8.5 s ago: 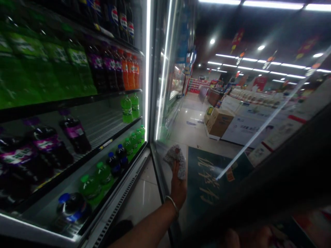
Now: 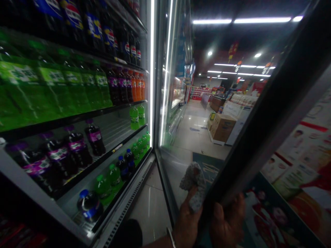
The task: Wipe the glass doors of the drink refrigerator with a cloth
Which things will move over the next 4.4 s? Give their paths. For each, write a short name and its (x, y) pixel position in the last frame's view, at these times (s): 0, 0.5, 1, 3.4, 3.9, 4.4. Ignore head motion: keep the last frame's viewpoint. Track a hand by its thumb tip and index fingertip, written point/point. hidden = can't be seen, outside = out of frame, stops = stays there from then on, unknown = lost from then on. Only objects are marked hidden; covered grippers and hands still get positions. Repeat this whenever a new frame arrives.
gray patterned cloth: (194, 183) (201, 177) (203, 155) hidden outside hidden
black-framed glass refrigerator door: (215, 114) (215, 114) (213, 113) (130, 88) (94, 97) (94, 97)
left hand: (204, 200)/(202, 185) (209, 196)/(208, 179) (210, 174)/(206, 155) unknown
right hand: (216, 203)/(239, 195) (216, 204)/(239, 193) (217, 201)/(238, 190) (32, 211)/(16, 200) outside unknown

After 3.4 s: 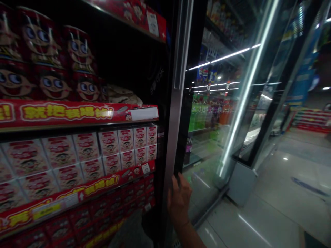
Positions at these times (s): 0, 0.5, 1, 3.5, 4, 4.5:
gray patterned cloth: hidden outside hidden (232, 158) (227, 157) (210, 159)
black-framed glass refrigerator door: (220, 114) (189, 119) stops
right hand: (173, 187)/(173, 176) outside/(169, 222) unknown

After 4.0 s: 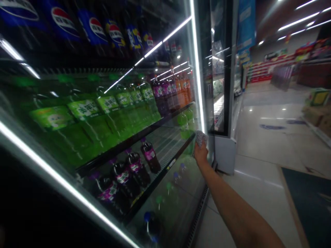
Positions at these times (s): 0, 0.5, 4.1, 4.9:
gray patterned cloth: (200, 141) (169, 166) hidden outside
right hand: (196, 143)/(199, 139) (159, 183)/(164, 167) unknown

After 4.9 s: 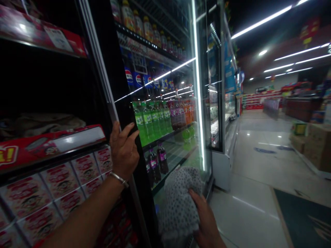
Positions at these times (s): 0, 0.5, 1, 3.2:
gray patterned cloth: (179, 203) (166, 142) (137, 120) (203, 142)
left hand: (132, 140)/(140, 132) (132, 141)/(140, 131) (132, 142)/(133, 128) unknown
right hand: (190, 189)/(185, 187) (162, 158)/(165, 140) (136, 133)/(131, 119) (202, 139)/(202, 141)

